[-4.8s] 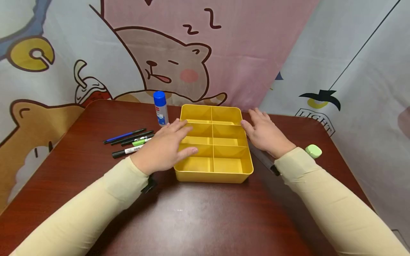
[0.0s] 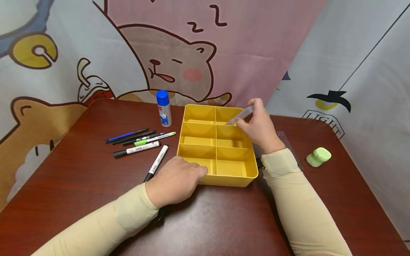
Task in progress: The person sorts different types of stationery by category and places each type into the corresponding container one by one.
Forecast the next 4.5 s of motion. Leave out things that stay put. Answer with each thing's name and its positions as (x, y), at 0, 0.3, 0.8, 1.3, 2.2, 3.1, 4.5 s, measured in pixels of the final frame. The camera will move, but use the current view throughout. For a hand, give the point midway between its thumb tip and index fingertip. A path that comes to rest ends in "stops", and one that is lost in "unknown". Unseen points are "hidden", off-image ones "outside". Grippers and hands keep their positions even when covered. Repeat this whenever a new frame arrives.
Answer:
right hand: (246, 113) (244, 114) (245, 114) (247, 119) (250, 114) (261, 117) (316, 135)

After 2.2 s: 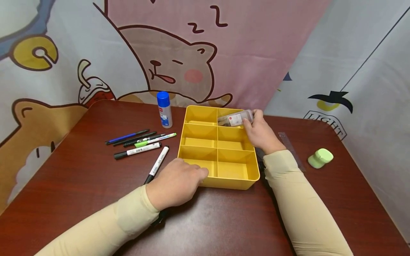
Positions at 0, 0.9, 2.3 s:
right hand: (251, 115) (263, 118) (317, 136)

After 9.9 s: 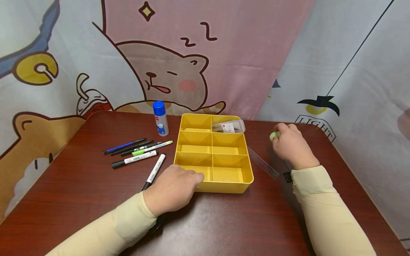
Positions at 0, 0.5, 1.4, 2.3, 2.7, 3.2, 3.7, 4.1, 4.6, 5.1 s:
light green pencil sharpener: (275, 136) (262, 132) (241, 135) (233, 142) (232, 143) stops
right hand: (280, 135) (265, 130) (243, 135) (234, 142) (233, 143) (231, 144) (230, 144) (230, 144) (229, 142) (229, 141)

